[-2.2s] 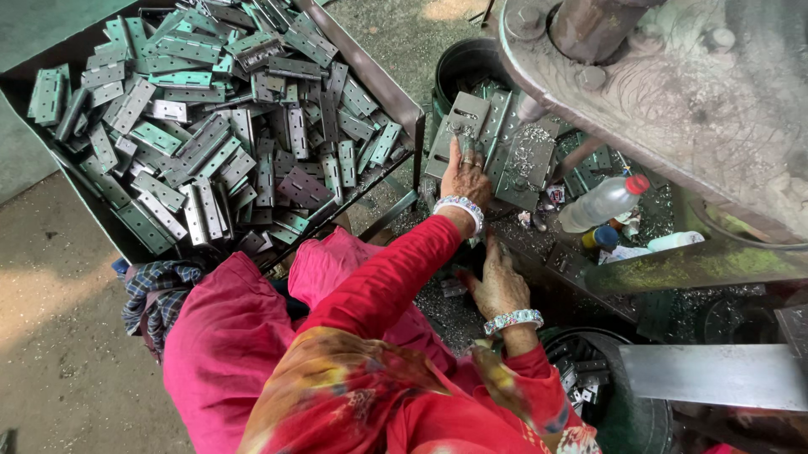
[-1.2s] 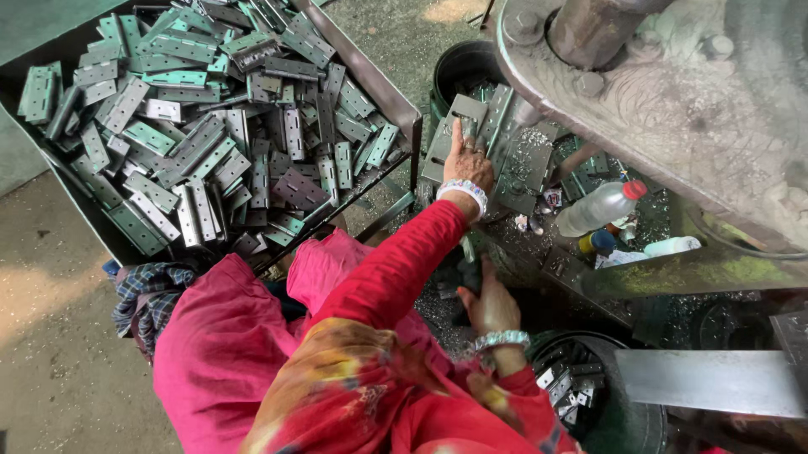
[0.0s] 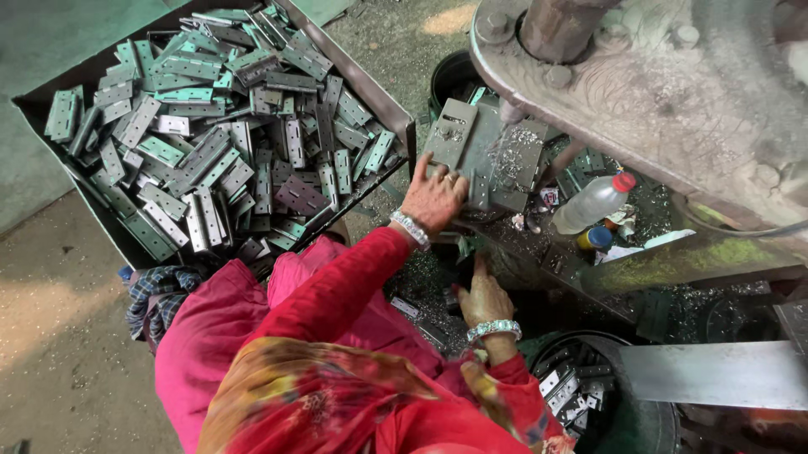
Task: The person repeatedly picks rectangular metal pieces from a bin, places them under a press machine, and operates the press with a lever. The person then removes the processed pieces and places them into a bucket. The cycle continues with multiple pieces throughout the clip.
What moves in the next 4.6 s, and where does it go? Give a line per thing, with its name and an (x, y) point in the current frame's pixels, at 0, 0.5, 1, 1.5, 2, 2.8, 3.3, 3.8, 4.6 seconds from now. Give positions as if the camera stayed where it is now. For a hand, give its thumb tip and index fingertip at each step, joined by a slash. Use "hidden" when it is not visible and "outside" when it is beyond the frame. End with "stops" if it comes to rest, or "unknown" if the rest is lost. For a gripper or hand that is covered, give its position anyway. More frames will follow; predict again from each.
steel hinge: hidden (471, 172) (477, 153) (478, 150) (474, 159) (473, 149) (484, 150) (475, 151) (477, 145)
left hand: (465, 195)/(464, 179) (474, 188)/(467, 166) (482, 177)/(477, 153) (471, 188)/(465, 179) (470, 186)/(464, 179) (473, 192)/(469, 169) (480, 193)/(477, 172) (479, 200)/(473, 169) (474, 172)/(479, 144)

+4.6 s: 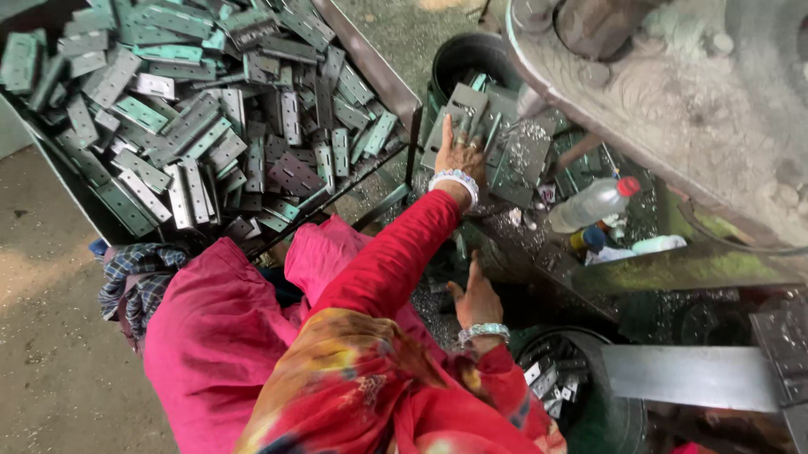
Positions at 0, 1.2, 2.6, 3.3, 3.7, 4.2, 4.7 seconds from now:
steel hinge: (380, 134) (380, 134) (380, 134) (380, 113) (404, 140) (469, 214) (474, 159)
press lever with black handle: (462, 272) (464, 265) (467, 267) (474, 259) (469, 239) (471, 250) (472, 260)
left hand: (481, 162)/(489, 132) (482, 185)/(482, 159) (478, 149)/(479, 128) (393, 135)/(392, 124) (413, 133)/(407, 115) (469, 205)/(464, 190) (461, 158)/(464, 141)
right hand: (451, 282)/(479, 248) (455, 280)/(486, 239) (453, 276)/(488, 242) (462, 270)/(493, 237) (449, 238)/(482, 204) (474, 233)/(462, 218) (462, 257)/(505, 228)

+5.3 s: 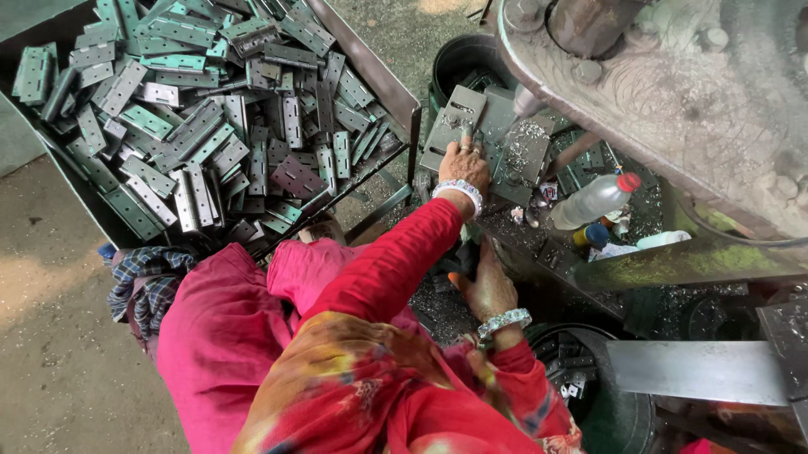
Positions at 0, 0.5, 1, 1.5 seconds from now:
steel hinge: (478, 145) (479, 148) (486, 139) (489, 132)
press lever with black handle: (467, 259) (462, 265) (465, 259) (461, 277)
left hand: (481, 176)/(477, 164) (480, 182)/(476, 164) (478, 182)/(475, 172) (483, 163)/(484, 143)
right hand: (452, 277)/(485, 233) (451, 285)/(479, 243) (451, 286)/(477, 249) (451, 285)/(480, 250)

